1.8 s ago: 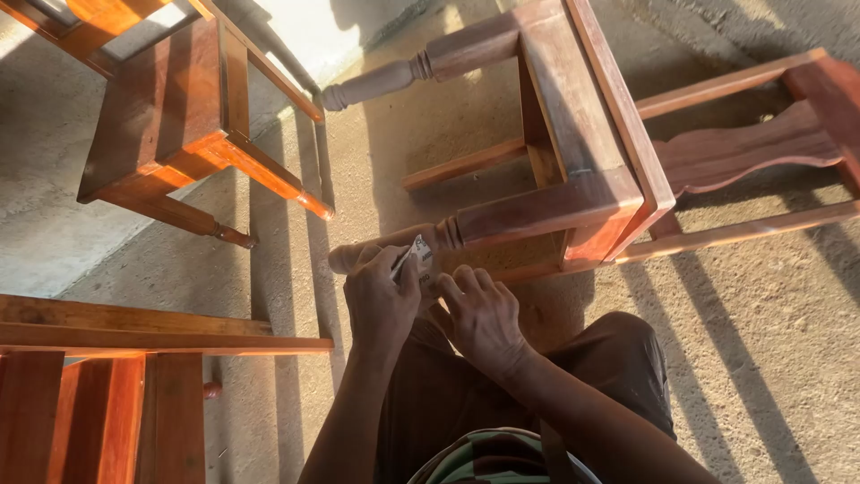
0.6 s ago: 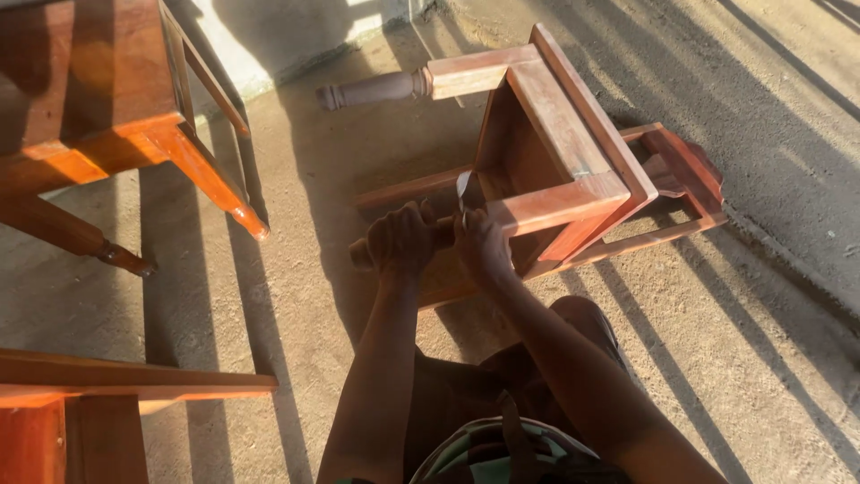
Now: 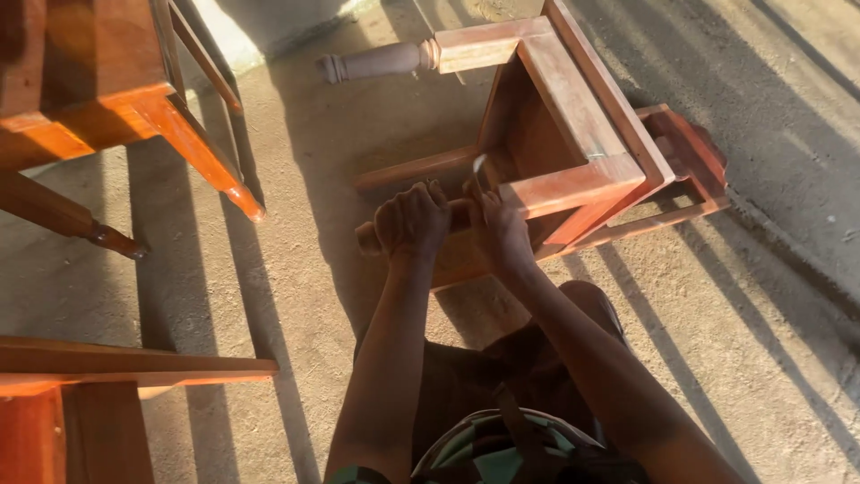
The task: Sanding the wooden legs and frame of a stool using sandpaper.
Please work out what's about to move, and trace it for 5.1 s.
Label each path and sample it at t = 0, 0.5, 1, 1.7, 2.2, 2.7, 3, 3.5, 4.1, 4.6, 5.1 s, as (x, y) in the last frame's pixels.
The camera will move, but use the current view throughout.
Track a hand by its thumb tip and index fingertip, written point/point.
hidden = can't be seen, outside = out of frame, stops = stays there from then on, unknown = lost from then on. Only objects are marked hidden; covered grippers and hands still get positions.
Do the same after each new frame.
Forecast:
unvarnished wooden chair: (551, 148) (556, 145) (567, 140) (586, 147) (594, 148) (591, 147) (589, 145) (584, 145) (584, 145) (583, 143) (573, 141)
piece of sandpaper: (478, 175) (464, 198) (463, 206) (471, 218) (485, 223) (472, 217) (476, 223) (472, 215) (480, 234) (477, 232) (479, 240)
right hand: (471, 208)/(477, 215) (480, 217)/(479, 200) (473, 226)/(464, 194) (471, 237)/(467, 214) (479, 226)/(482, 196) (471, 228)/(471, 203) (472, 227)/(478, 200) (469, 221)/(475, 194) (475, 229)/(477, 198) (473, 229)/(484, 197) (479, 240)/(482, 200)

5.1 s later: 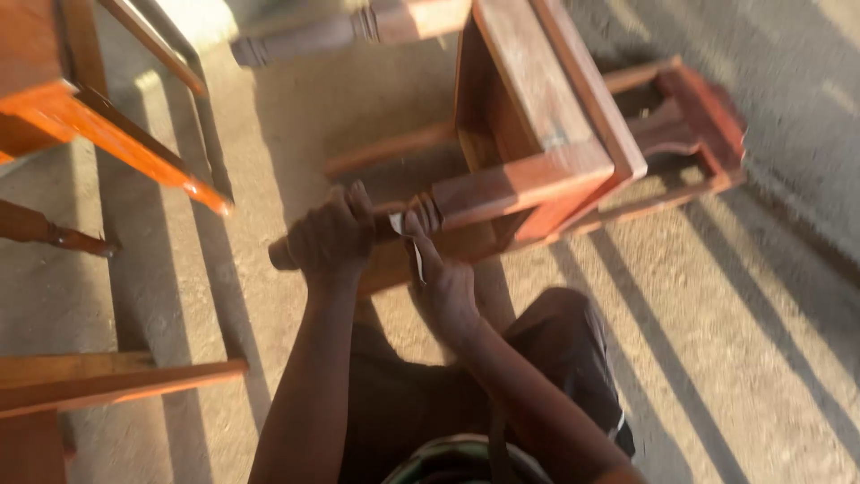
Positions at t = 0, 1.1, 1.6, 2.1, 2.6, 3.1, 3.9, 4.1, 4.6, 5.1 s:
unvarnished wooden chair: (517, 128) (538, 134) (538, 135) (538, 128) (534, 128) (532, 117) (470, 126) (443, 130) (431, 133) (426, 127)
piece of sandpaper: (411, 246) (421, 240) (429, 245) (410, 239) (403, 228) (410, 237) (418, 212) (363, 217) (375, 195) (372, 201)
left hand: (351, 172)/(347, 204) (362, 183)/(354, 210) (365, 179)/(354, 207) (365, 174)/(352, 204) (358, 177)/(350, 208) (356, 172)/(347, 205) (333, 173)/(328, 204) (322, 175)/(321, 207) (320, 175)/(321, 213) (310, 172)/(314, 206)
right hand: (416, 245)/(409, 201) (417, 237)/(422, 211) (418, 235)/(414, 205) (412, 237)/(411, 195) (407, 236)/(410, 196) (404, 235)/(409, 198) (434, 203)/(421, 181) (367, 229)/(356, 183) (375, 202)/(369, 178) (370, 211)/(365, 184)

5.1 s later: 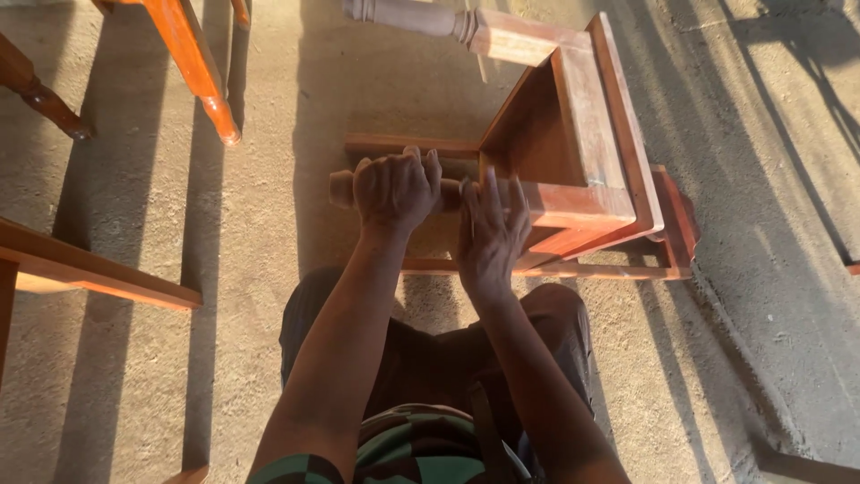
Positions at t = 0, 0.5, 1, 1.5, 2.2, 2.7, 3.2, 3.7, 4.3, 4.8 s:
unvarnished wooden chair: (544, 155) (544, 151) (553, 145) (546, 167) (503, 176) stops
piece of sandpaper: (469, 196) (503, 199) (508, 185) (519, 230) (482, 202) (472, 226) (479, 195) (480, 234) (479, 208) (476, 226)
left hand: (431, 151)/(415, 182) (431, 152)/(413, 179) (436, 161)/(416, 188) (447, 175)/(424, 198) (432, 184)/(410, 202) stops
right hand: (464, 203)/(469, 180) (513, 210)/(511, 193) (497, 196)/(516, 181) (517, 227)/(521, 236) (485, 201)/(501, 208) (466, 223)/(477, 229) (479, 195)/(480, 217) (472, 242)/(476, 250) (473, 210)/(482, 214) (473, 222)/(486, 218)

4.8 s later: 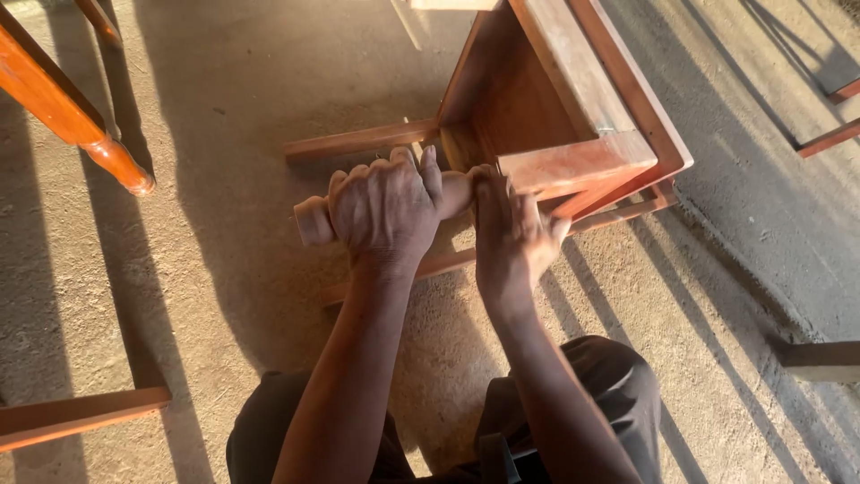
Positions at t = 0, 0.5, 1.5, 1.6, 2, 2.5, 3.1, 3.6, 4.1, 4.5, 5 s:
unvarnished wooden chair: (531, 110) (550, 114) (545, 124) (541, 126) (551, 116) (539, 119) (542, 111) (531, 111) (537, 118) (540, 112) (536, 119)
piece of sandpaper: (499, 186) (506, 247) (485, 152) (512, 206) (474, 143) (498, 180) (476, 145) (489, 155) (491, 177) (471, 144) (498, 212)
left hand: (428, 147)/(406, 189) (429, 154)/(407, 193) (437, 163)/(415, 199) (437, 162)/(413, 199) (437, 161)/(415, 199) (433, 158)/(412, 198) (436, 159)/(415, 197) (432, 158)/(410, 192) (424, 161)/(406, 200) stops
right hand: (495, 181)/(508, 170) (490, 243)/(500, 242) (478, 169)/(502, 165) (495, 217)/(509, 201) (478, 161)/(496, 161) (493, 181)/(506, 176) (485, 160)/(502, 155) (488, 159)/(504, 168) (480, 177)/(501, 195) (485, 162)/(494, 165) (502, 217)/(511, 212)

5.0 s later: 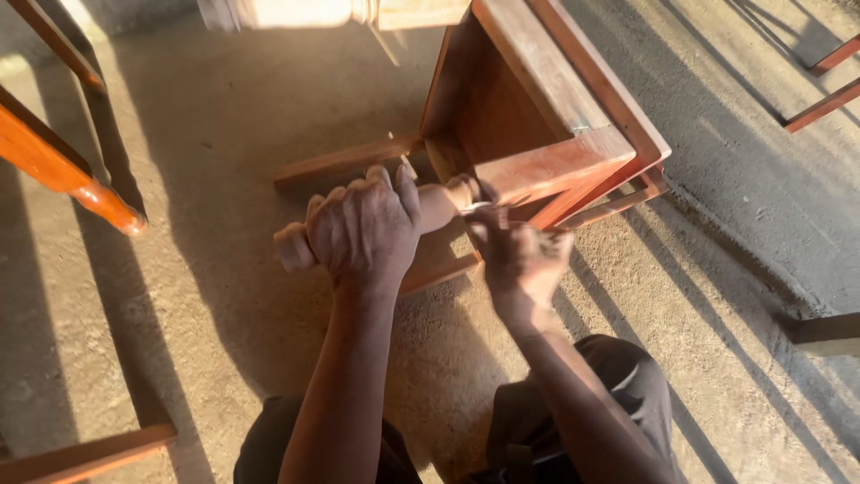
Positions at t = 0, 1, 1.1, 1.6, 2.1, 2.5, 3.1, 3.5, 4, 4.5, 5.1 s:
unvarnished wooden chair: (508, 118) (495, 114) (490, 118) (453, 103) (443, 88) (434, 92) (468, 109) (491, 109) (485, 107) (487, 110) (486, 101)
piece of sandpaper: (478, 211) (476, 136) (488, 164) (450, 138) (464, 123) (439, 134) (501, 210) (483, 154) (454, 137) (456, 139) (451, 129)
right hand: (482, 216)/(491, 210) (505, 156)/(524, 144) (492, 175)/(508, 168) (454, 143)/(468, 143) (468, 124)/(464, 119) (451, 143)/(460, 125) (483, 204)/(493, 214) (469, 147)/(481, 148) (464, 152)/(471, 141) (461, 160)/(478, 165) (457, 144)/(479, 133)

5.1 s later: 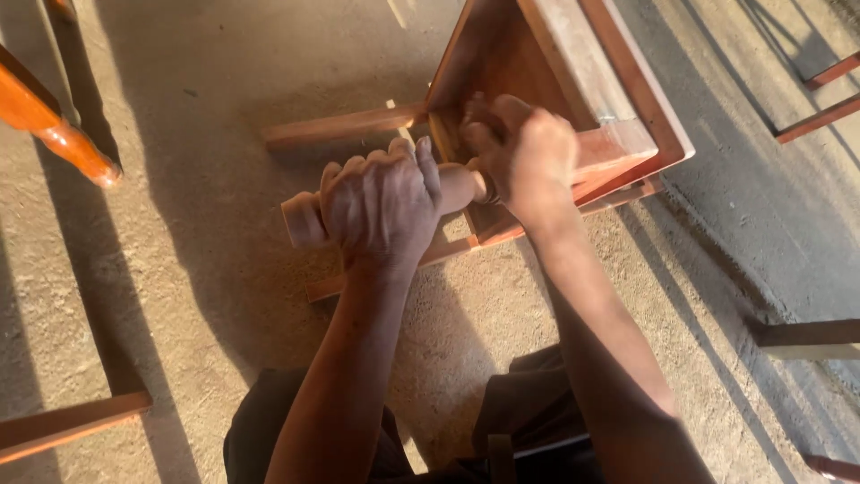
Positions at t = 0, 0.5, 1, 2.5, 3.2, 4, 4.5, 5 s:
unvarnished wooden chair: (524, 87) (512, 83) (501, 80) (578, 128) (572, 131) (567, 127) (559, 129) (551, 117)
piece of sandpaper: (480, 114) (481, 118) (509, 130) (513, 156) (529, 196) (535, 240) (471, 153) (496, 164)
left hand: (425, 140)/(403, 180) (422, 138)/(400, 175) (429, 133)/(404, 171) (400, 255)/(374, 217) (405, 248)/(377, 219) (402, 247)/(370, 216) (390, 250)/(355, 229) (392, 239)/(365, 217)
right hand: (485, 130)/(508, 121) (494, 129)/(497, 110) (501, 112)/(504, 94) (523, 155)/(535, 167) (524, 200)/(543, 198) (515, 229)/(520, 230) (494, 187)/(493, 189) (487, 161)/(495, 154)

